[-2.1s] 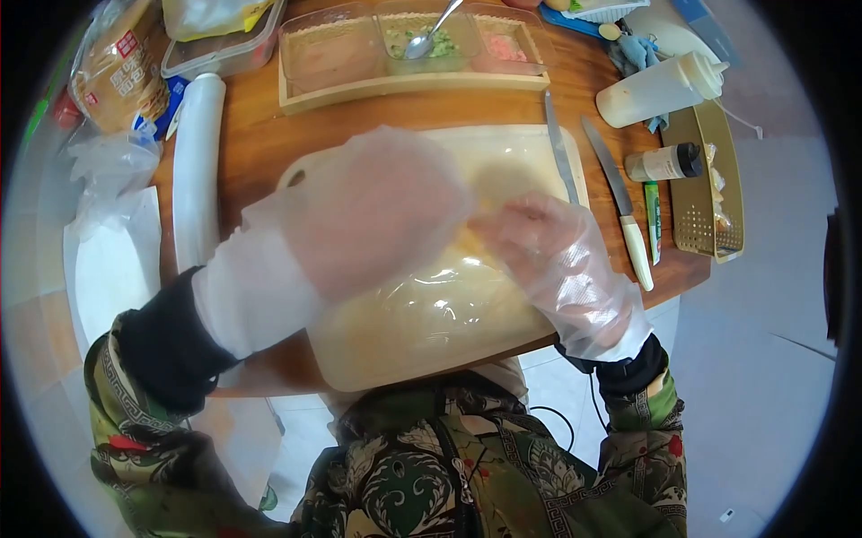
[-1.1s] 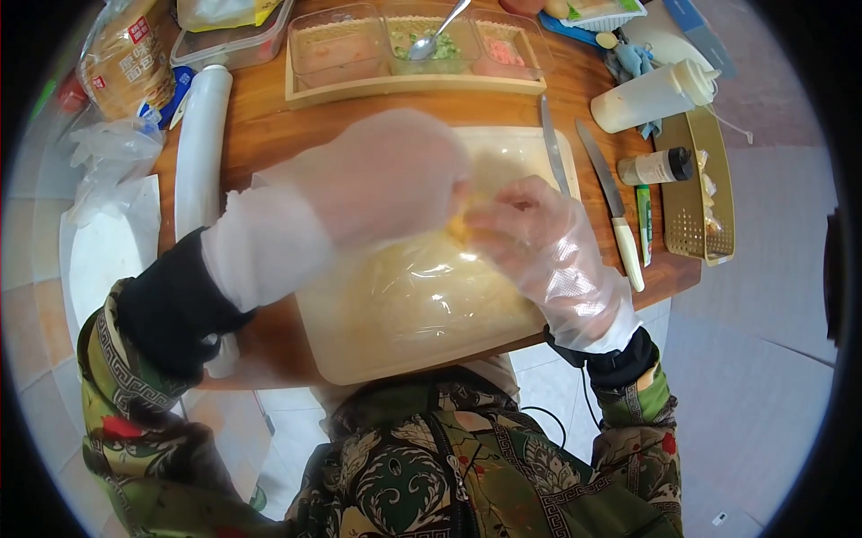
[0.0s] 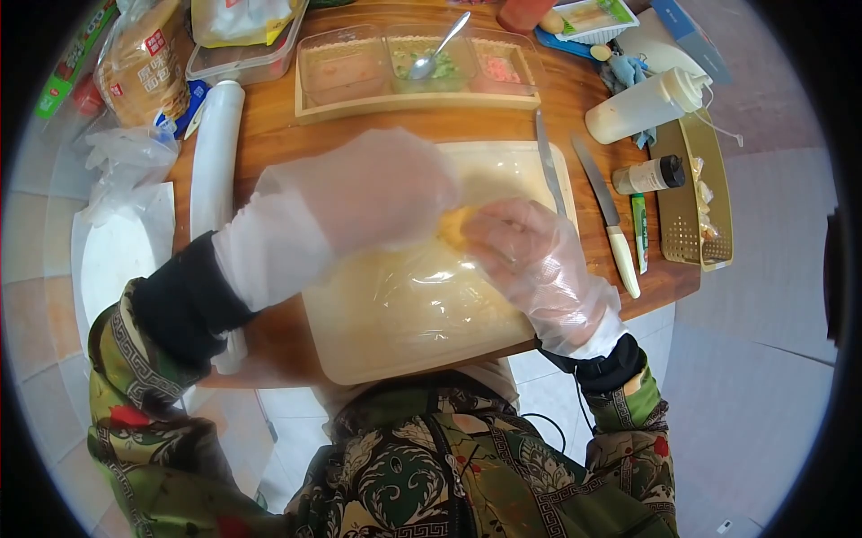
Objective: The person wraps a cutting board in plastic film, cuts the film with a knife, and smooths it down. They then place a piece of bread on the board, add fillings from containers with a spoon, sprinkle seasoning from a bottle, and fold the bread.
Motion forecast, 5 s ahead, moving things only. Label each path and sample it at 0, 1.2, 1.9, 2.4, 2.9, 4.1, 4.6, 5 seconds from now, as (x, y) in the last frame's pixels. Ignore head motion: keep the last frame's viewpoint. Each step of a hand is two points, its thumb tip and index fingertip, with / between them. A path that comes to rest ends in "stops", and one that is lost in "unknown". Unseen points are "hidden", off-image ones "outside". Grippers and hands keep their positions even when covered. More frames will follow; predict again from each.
triangular folded bread sandwich: (457, 227) (459, 225) (460, 225) (467, 223) (478, 232) (469, 232) stops
sheet of clear plastic film: (426, 272) (418, 248) (419, 246) (448, 263) (448, 263) (466, 248) (471, 237) (468, 239)
left hand: (419, 214)/(432, 200) (352, 162)/(346, 138) (356, 144)/(343, 142) (418, 249)/(445, 229) (420, 249)/(448, 234) (429, 257)/(459, 232) (423, 266)/(452, 240) (423, 263)/(453, 238)
right hand: (478, 249)/(478, 235) (485, 248)/(482, 233) (484, 249)/(483, 233) (484, 248)/(486, 235) (509, 244)/(511, 225) (527, 162)/(527, 153) (529, 145)/(540, 148) (532, 148)/(533, 150)

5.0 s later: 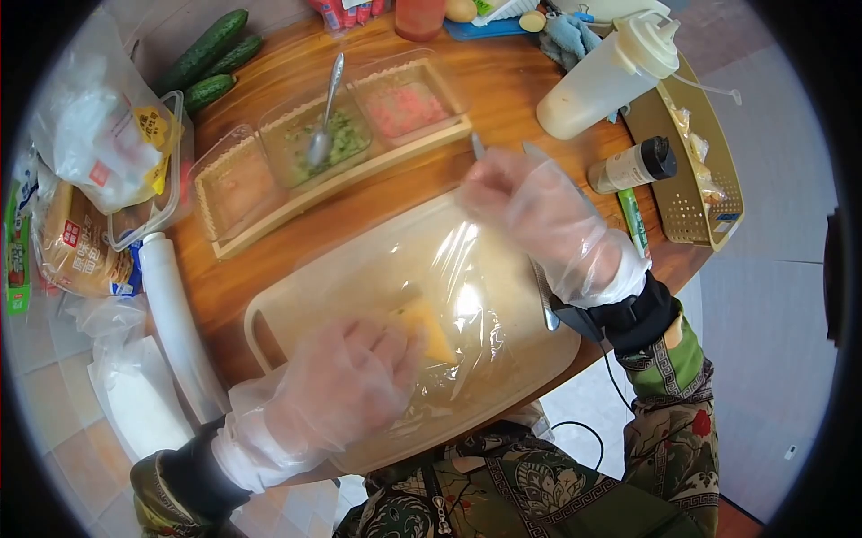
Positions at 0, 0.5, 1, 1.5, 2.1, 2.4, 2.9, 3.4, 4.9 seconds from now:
sheet of clear plastic film: (438, 307) (439, 310) (438, 314) (440, 323) (441, 332) (439, 340) (433, 347) (431, 352) (418, 360)
left hand: (384, 374)/(406, 340) (385, 374)/(407, 339) (387, 371)/(406, 341) (387, 372)/(410, 339) (391, 372)/(407, 342) (392, 371)/(406, 341) (393, 372)/(406, 343) (395, 368)/(403, 346) (387, 361)/(391, 352)
right hand: (470, 202)/(475, 198) (468, 203)/(458, 160) (457, 200)/(452, 197) (455, 206)/(447, 207) (450, 253)/(445, 232) (444, 280)/(443, 261) (435, 304)/(433, 285) (435, 318)/(438, 299) (446, 355)/(433, 333)

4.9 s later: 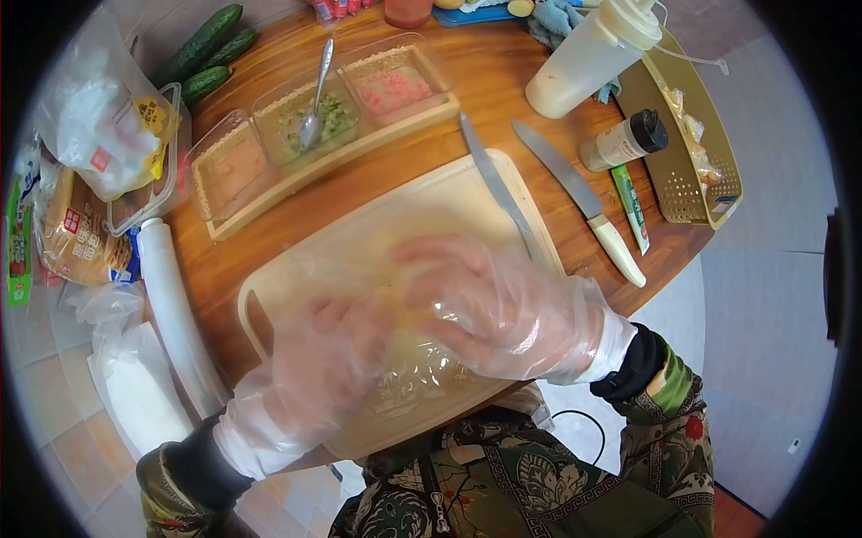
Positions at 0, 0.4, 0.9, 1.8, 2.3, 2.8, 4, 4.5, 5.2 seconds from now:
triangular folded bread sandwich: (401, 307) (401, 306) (395, 309) (402, 305) (401, 296) (391, 295) (418, 304) (418, 312) (410, 296)
sheet of clear plastic film: (411, 339) (408, 343) (403, 348) (409, 348) (407, 349) (410, 351) (435, 312) (435, 310) (423, 316)
left hand: (377, 336)/(380, 326) (382, 330)/(391, 314) (377, 330)/(384, 308) (367, 334)/(390, 322) (371, 333)/(391, 311) (373, 340)/(389, 322) (370, 349)/(391, 324) (367, 357)/(394, 338) (368, 358)/(392, 339)
right hand: (434, 328)/(420, 302) (440, 329)/(407, 302) (444, 337)/(406, 306) (442, 329)/(411, 298) (449, 326)/(414, 291) (455, 325)/(437, 294) (488, 306)/(484, 282) (475, 300)/(482, 290) (448, 314)/(446, 300)

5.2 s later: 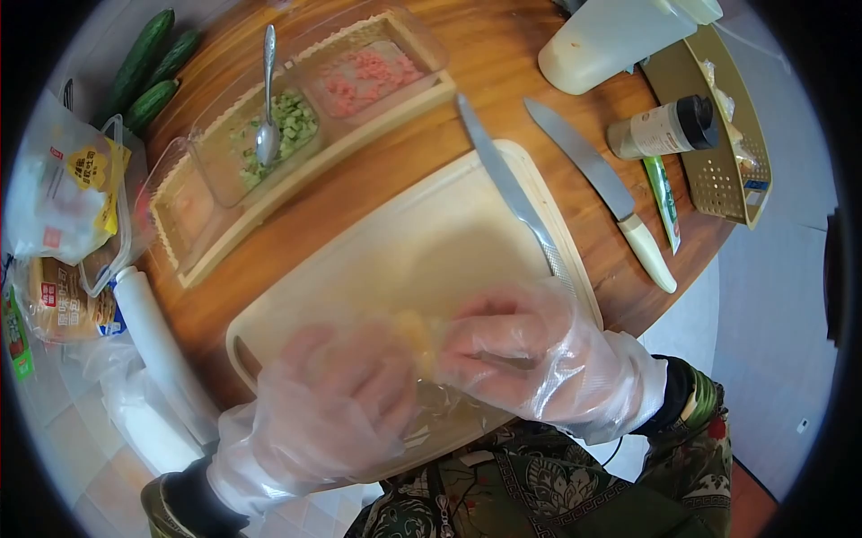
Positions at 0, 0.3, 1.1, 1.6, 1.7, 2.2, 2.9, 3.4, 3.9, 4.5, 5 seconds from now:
triangular folded bread sandwich: (411, 342) (410, 340) (403, 343) (386, 351) (385, 352) (393, 347) (393, 348) (400, 343) (394, 347) (396, 346) (390, 341)
sheet of clear plastic film: (426, 377) (427, 378) (410, 386) (370, 392) (370, 392) (375, 388) (379, 388) (393, 396) (401, 402) (406, 386) (418, 379)
left hand: (371, 405)/(395, 386) (391, 394)/(393, 380) (380, 397)/(387, 376) (264, 384)/(290, 321) (273, 374)/(302, 313) (311, 347)/(318, 323) (339, 348)/(337, 322) (364, 376)/(354, 322) (385, 396)/(397, 367) (378, 406)/(397, 384) (390, 393)/(392, 372)
right hand: (456, 371)/(452, 357) (451, 374)/(455, 364) (445, 395)/(447, 385) (441, 393)/(431, 378) (441, 393)/(431, 377) (453, 387)/(440, 377) (446, 388)/(421, 372) (439, 387)/(421, 375) (455, 398)/(437, 381) (473, 428)/(432, 390) (457, 359)/(419, 346)

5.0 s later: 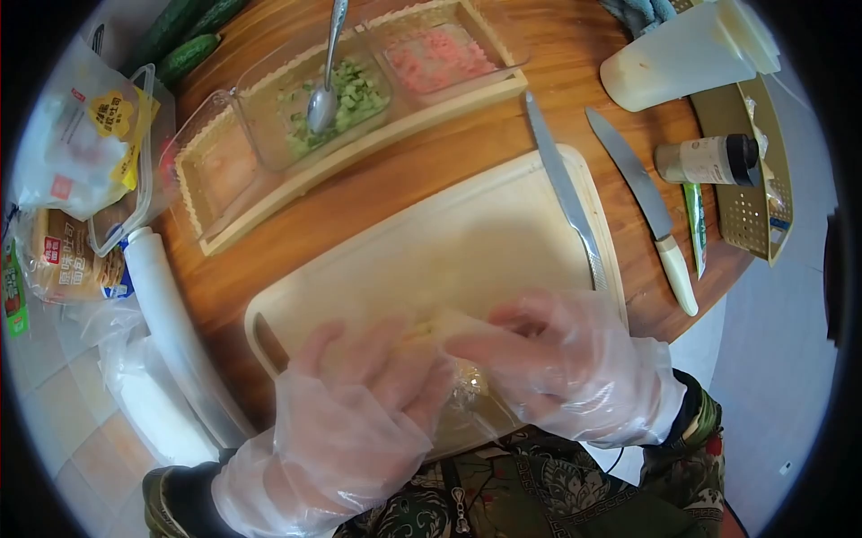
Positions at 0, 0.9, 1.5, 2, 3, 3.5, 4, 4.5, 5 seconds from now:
triangular folded bread sandwich: (435, 335) (437, 363) (435, 339) (447, 325) outside outside outside (440, 493) (429, 410)
sheet of clear plastic film: (461, 377) (438, 411) (425, 393) (439, 389) (447, 514) (427, 488) (439, 519) (455, 496) (457, 476)
left hand: (425, 388)/(433, 367) (366, 376)/(358, 349) (437, 349)/(400, 310) (436, 366)/(409, 315) outside/(124, 338) outside/(142, 456) outside outside/(389, 411) (422, 519)/(435, 282)
right hand: (501, 360)/(470, 343) (480, 371)/(455, 343) (462, 365)/(448, 318) (469, 358)/(471, 277) outside/(486, 370) (478, 498)/(448, 411) (500, 504)/(475, 476) (495, 506)/(474, 491) (494, 508)/(482, 501)

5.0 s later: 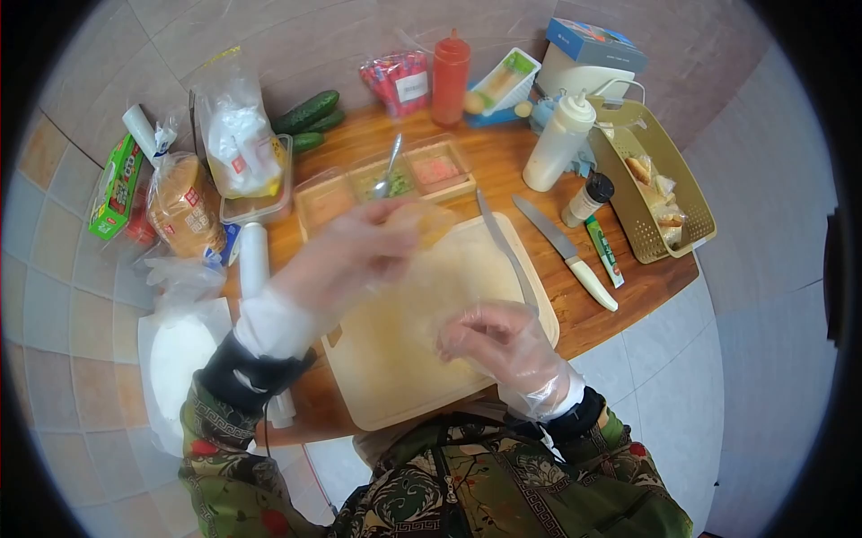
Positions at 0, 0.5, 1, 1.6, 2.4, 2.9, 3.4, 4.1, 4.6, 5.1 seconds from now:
triangular folded bread sandwich: (418, 225) (416, 229) (413, 225) (418, 231) (421, 240) (428, 246) (437, 253) (449, 258) (473, 274) (466, 280)
sheet of clear plastic film: (426, 276) (425, 281) (425, 281) (451, 285) (452, 297) (461, 299) (449, 312) (454, 309) (475, 332) (467, 339)
left hand: (413, 239)/(422, 209) (416, 247)/(418, 213) (413, 241)/(415, 204) (424, 250)/(426, 219) (432, 263)/(430, 229) (434, 268)/(429, 231) (447, 272)/(437, 238) (456, 275)/(451, 251) (466, 301)/(468, 283) (466, 305)/(477, 281)
right hand: (448, 337)/(443, 342) (445, 349)/(441, 353) (460, 373)/(457, 366) (512, 314)/(529, 271) (489, 317)/(507, 282) (524, 285)/(533, 275) (481, 314)/(493, 307) (506, 398)/(507, 374) (498, 297)/(473, 293) (491, 305)/(471, 299)

